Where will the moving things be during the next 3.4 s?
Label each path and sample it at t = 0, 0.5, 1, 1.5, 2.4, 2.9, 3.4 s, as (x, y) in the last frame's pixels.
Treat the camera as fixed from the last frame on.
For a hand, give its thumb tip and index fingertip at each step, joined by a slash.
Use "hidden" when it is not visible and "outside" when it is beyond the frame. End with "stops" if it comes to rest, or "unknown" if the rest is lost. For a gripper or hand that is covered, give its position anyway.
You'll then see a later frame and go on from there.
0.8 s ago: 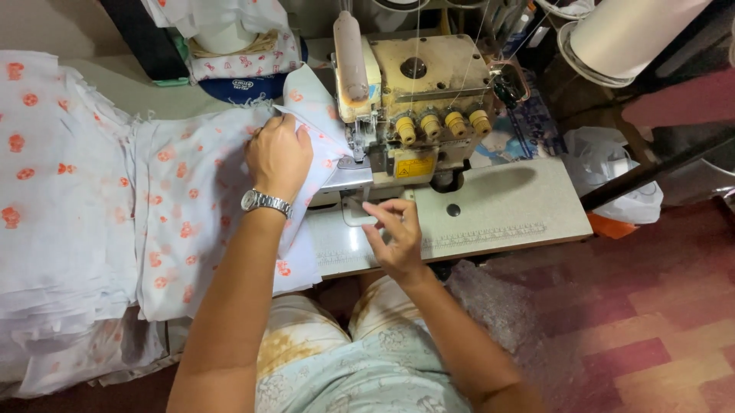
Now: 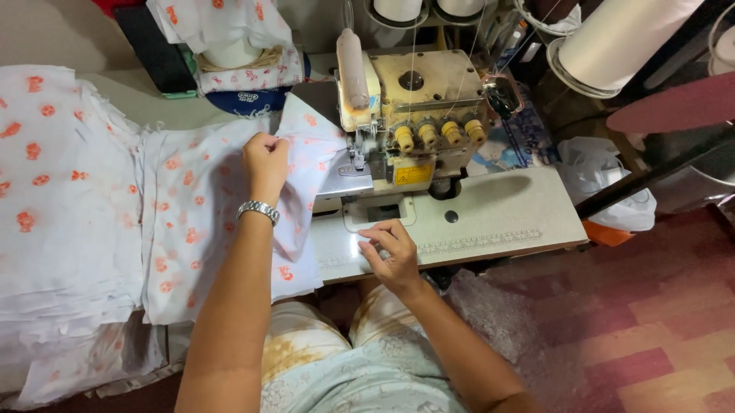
white cloth piece with orange print: (307, 161) (300, 203) (362, 220) (367, 224) (330, 236) (312, 343) (174, 356)
left hand: (282, 145)/(283, 148) (272, 200)/(267, 179) (334, 244)/(327, 231) (339, 250)/(332, 236) (355, 249)/(323, 209) (215, 333)/(221, 323) outside
right hand: (361, 241)/(359, 233) (346, 226)/(348, 193) (387, 190)/(382, 184) (392, 193)/(387, 180) (340, 238)/(345, 236) (436, 276)/(442, 279) (313, 260)/(319, 233)

